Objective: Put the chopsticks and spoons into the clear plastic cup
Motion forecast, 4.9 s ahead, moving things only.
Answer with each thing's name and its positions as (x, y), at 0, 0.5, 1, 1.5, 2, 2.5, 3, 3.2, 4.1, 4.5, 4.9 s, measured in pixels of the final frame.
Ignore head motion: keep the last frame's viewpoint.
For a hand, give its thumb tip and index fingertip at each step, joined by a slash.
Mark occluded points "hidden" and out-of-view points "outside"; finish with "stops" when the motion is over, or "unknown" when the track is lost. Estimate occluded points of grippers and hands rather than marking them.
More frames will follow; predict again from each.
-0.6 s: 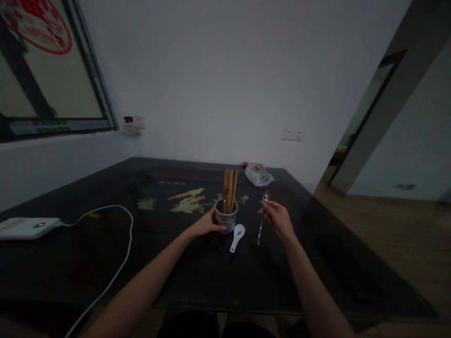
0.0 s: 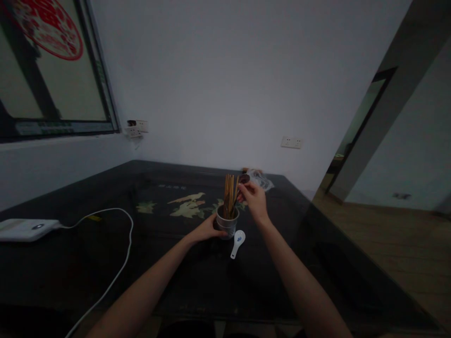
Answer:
metal spoon: (238, 193) (234, 204) (232, 205) stops
white ceramic soup spoon: (238, 242) (238, 242) (238, 242) (238, 242) (238, 242) (238, 242) (238, 242) (238, 242) (243, 251) (242, 247) (241, 238)
left hand: (227, 235)/(227, 212) (227, 235)/(227, 212) (227, 235)/(227, 213) (228, 235)/(227, 213) (228, 234)/(224, 205) (220, 215)/(211, 191) (222, 217)/(224, 216) (234, 234)/(233, 237) (242, 240)/(234, 254) (242, 241)/(235, 252) (241, 233)/(234, 244)
right hand: (239, 184)/(241, 190) (233, 198)/(237, 201) (231, 200)/(235, 205) (244, 200)/(242, 209) (245, 219)/(245, 224) (244, 228)/(245, 229) (242, 235)/(246, 236) (243, 236)/(246, 236) (244, 236)/(247, 239) (245, 232)/(248, 235) (249, 220)/(249, 227)

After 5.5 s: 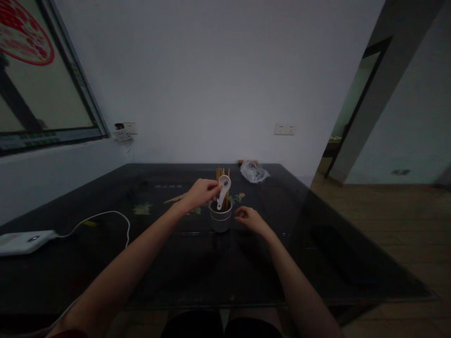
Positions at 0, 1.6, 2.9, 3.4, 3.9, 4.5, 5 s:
clear plastic cup: (221, 217) (221, 217) (221, 218) (221, 217) (222, 217) (224, 213) (251, 210)
metal spoon: (222, 199) (222, 199) (222, 199) (223, 199) (223, 199) (226, 197) (254, 193)
white ceramic soup spoon: (223, 191) (225, 210) (225, 210) (226, 210) (226, 210) (229, 208) (257, 205)
left hand: (222, 188)/(218, 197) (220, 198)/(218, 202) (212, 212)/(218, 211) (213, 213)/(218, 211) (213, 213)/(219, 210) (216, 216)/(220, 206) (219, 216)/(224, 211)
right hand: (236, 218)/(235, 215) (220, 229)/(225, 216) (218, 230)/(225, 211) (218, 229)/(225, 213) (217, 228)/(224, 210) (220, 224)/(227, 209) (247, 218)/(254, 207)

